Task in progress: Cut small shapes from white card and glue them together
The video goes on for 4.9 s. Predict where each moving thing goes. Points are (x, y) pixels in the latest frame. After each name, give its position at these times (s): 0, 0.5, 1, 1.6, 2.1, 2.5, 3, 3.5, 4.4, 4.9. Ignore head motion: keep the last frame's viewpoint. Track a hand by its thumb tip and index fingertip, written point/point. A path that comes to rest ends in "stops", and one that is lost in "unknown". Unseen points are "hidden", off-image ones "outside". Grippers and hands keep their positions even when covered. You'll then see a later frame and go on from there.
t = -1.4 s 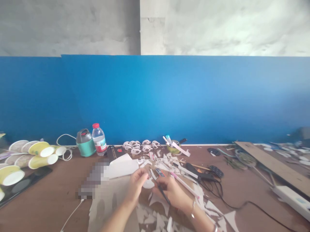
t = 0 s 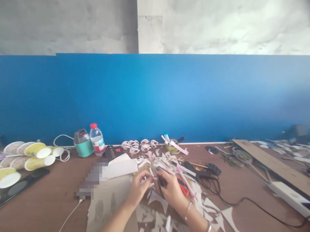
left hand: (153, 176)/(153, 182) (153, 175)/(153, 182) (148, 171)/(149, 175) stops
right hand: (156, 181)/(155, 182) (156, 180)/(155, 181) (153, 185)/(153, 185) (147, 191)/(151, 191) (148, 190)/(151, 190) (148, 190)/(153, 191) (148, 190)/(152, 190) (147, 190)/(154, 191) stops

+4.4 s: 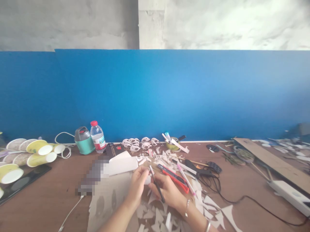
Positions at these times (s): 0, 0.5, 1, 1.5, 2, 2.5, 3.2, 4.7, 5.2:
left hand: (149, 170)/(150, 174) (149, 170)/(150, 173) (149, 170)/(149, 174) (153, 173)/(155, 177) (153, 173)/(153, 179) (153, 173)/(153, 180) (154, 173)/(153, 179) (151, 171)/(151, 173) (151, 171)/(151, 174)
right hand: (148, 186)/(156, 189) (149, 186)/(156, 190) (152, 185)/(157, 189) (156, 180)/(154, 178) (156, 179)/(154, 177) (156, 179)/(154, 178) (156, 179)/(156, 178) (148, 186)/(150, 184) (148, 186)/(151, 185)

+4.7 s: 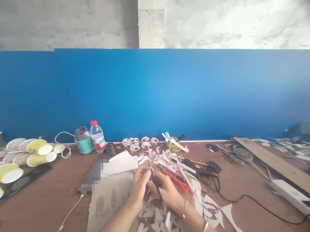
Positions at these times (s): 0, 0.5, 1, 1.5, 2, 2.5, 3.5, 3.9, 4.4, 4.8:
right hand: (147, 185)/(150, 183) (147, 186)/(151, 185) (147, 186)/(153, 185) (147, 185)/(152, 185) (148, 184)/(153, 186) (148, 185)/(155, 187) (148, 185)/(155, 188) (148, 185)/(155, 187) (150, 185)/(157, 188) (152, 179)/(153, 180)

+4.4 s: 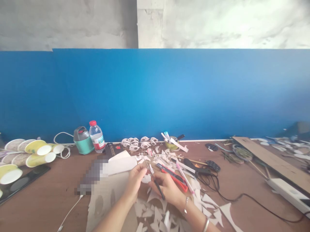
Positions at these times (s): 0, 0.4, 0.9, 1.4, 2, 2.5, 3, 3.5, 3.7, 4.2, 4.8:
left hand: (148, 169)/(147, 173) (147, 168)/(148, 172) (152, 172)/(154, 175) (154, 173)/(153, 178) (149, 168)/(148, 174) stops
right hand: (149, 185)/(156, 188) (152, 179)/(153, 179) (156, 179)/(153, 177) (156, 179)/(154, 177) (150, 183)/(152, 181) (148, 184)/(150, 183) (148, 184)/(151, 183) (148, 184)/(152, 186) (148, 184)/(154, 186) stops

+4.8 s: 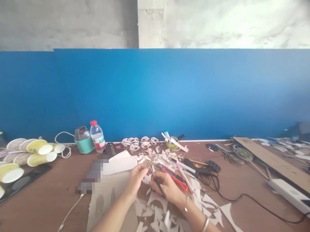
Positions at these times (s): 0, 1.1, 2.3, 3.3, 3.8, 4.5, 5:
black-handled scissors: (155, 180) (156, 180) (155, 180) (159, 180) (162, 173) (166, 170) (168, 169)
left hand: (149, 169)/(148, 173) (148, 170)/(148, 174) (147, 170)/(148, 174) (146, 169)/(146, 172) (145, 174)/(146, 179) (128, 165)/(134, 162) (132, 165)/(137, 163)
right hand: (149, 183)/(156, 187) (149, 183)/(155, 188) (151, 187)/(156, 190) (153, 182)/(156, 183) (159, 173)/(162, 170) (162, 166)/(165, 165) (164, 167)/(166, 166)

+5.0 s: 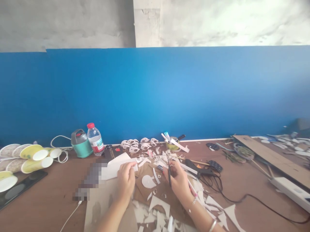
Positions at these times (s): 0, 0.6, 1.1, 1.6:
black-handled scissors: (169, 171) (180, 165) stops
left hand: (132, 168)/(137, 165) (149, 169)/(154, 168) (149, 167)/(155, 172) (145, 166)/(150, 171)
right hand: (164, 168)/(167, 168) (175, 164)/(177, 163) stops

